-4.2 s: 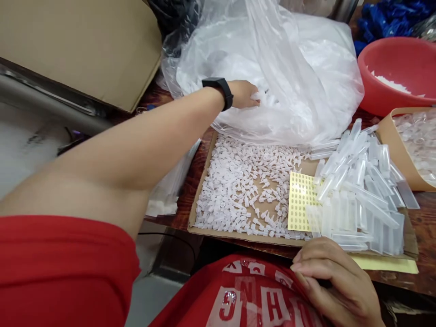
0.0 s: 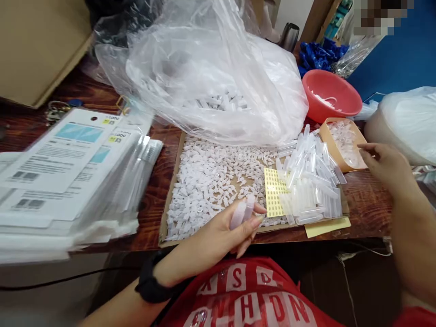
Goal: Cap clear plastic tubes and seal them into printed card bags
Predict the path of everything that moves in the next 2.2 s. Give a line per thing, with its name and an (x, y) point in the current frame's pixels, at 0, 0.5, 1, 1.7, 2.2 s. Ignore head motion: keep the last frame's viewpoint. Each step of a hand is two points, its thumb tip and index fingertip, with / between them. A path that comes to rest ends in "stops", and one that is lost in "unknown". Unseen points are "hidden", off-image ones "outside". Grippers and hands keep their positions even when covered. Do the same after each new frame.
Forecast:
clear plastic tubes: (243, 212) (265, 218) (267, 230) (272, 243) (274, 252)
left hand: (266, 216)/(264, 216) (291, 225)/(293, 236) (291, 246)/(283, 258) (274, 256)/(267, 265) (277, 263)/(267, 272)
right hand: (353, 152)/(357, 151) (339, 147)/(346, 144) unknown

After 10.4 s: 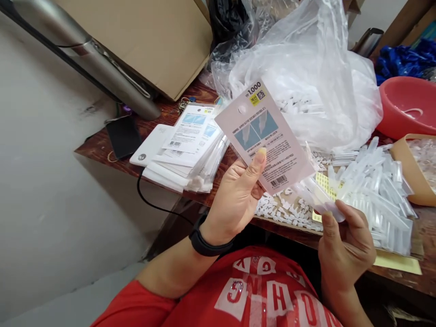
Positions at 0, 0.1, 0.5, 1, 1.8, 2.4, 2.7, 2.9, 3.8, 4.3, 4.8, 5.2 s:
clear plastic tubes: (319, 198) (321, 197) (329, 204) hidden hidden hidden hidden hidden hidden hidden hidden hidden
printed card bag: (264, 138) (270, 146) (283, 156) (285, 172) (290, 175) (296, 173) (298, 173) (295, 172) (300, 190) (298, 187) (306, 174) (305, 177)
white adhesive backing strip: hidden hidden hidden (310, 224) (303, 229) (309, 231) (306, 228) (305, 226) (301, 248) (292, 240) (297, 233) (313, 235)
left hand: (269, 150)/(274, 141) (275, 152)/(277, 142) (293, 169)/(294, 158) (295, 178)/(297, 176) (297, 184)/(303, 179) (308, 185)/(311, 182) (311, 187)/(315, 184) (308, 185)/(312, 185) (301, 203)/(301, 180) (293, 197)/(303, 188) (296, 199)/(309, 182) (299, 197)/(309, 177)
right hand: (320, 213)/(332, 205) (321, 213)/(334, 204) (319, 212)/(335, 202) (315, 214)/(327, 202) (307, 216)/(313, 211) (312, 202)/(311, 201) (306, 197)/(310, 195) (311, 204)/(308, 206) (313, 220)/(319, 201) (316, 224)/(312, 211) (317, 224)/(312, 215) (292, 226)/(292, 227)

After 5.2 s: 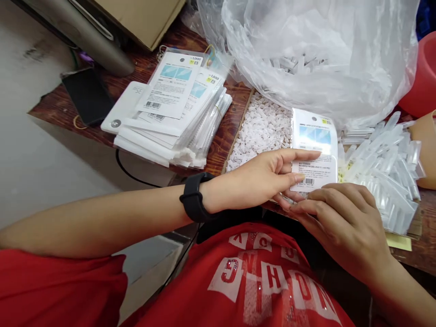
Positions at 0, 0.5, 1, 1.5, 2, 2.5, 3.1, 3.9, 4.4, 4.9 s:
printed card bag: (314, 154) (289, 131) (293, 145) (304, 151) (300, 169) (291, 174) (292, 179) (287, 179) (285, 175) (291, 178)
white adhesive backing strip: (320, 219) (362, 227) hidden hidden hidden hidden hidden hidden hidden hidden
left hand: (307, 177)/(320, 155) (288, 160)/(296, 145) (290, 167)/(293, 158) (298, 171)/(308, 154) (291, 195)/(308, 173) (283, 197)/(299, 175) (280, 214)/(302, 188) (272, 218)/(305, 189) (280, 191)/(295, 177) (283, 201)/(289, 188)
right hand: (295, 208)/(296, 209) (416, 231)/(414, 241) unknown

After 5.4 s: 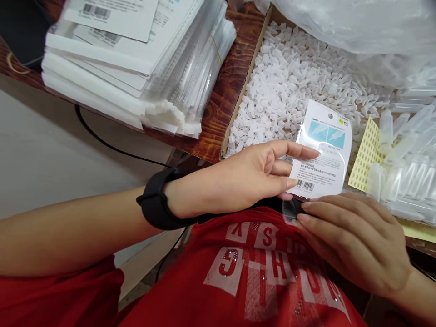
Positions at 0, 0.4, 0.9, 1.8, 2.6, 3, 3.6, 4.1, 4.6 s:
printed card bag: (322, 153) (317, 153) (314, 153) (314, 152) (322, 155) (330, 167) (315, 187) (337, 282) (340, 267)
left hand: (303, 185)/(321, 160) (295, 192)/(319, 162) (294, 198)/(317, 163) (294, 194)/(316, 165) (302, 193)/(315, 162) (314, 217)/(321, 181) (278, 223)/(296, 195) unknown
right hand: (311, 227)/(300, 224) (305, 185)/(309, 190) (304, 184)/(307, 189) (303, 183)/(305, 188) (357, 235)/(370, 201) (345, 235)/(348, 244) (354, 247)/(367, 269) outside (375, 280)/(382, 284)

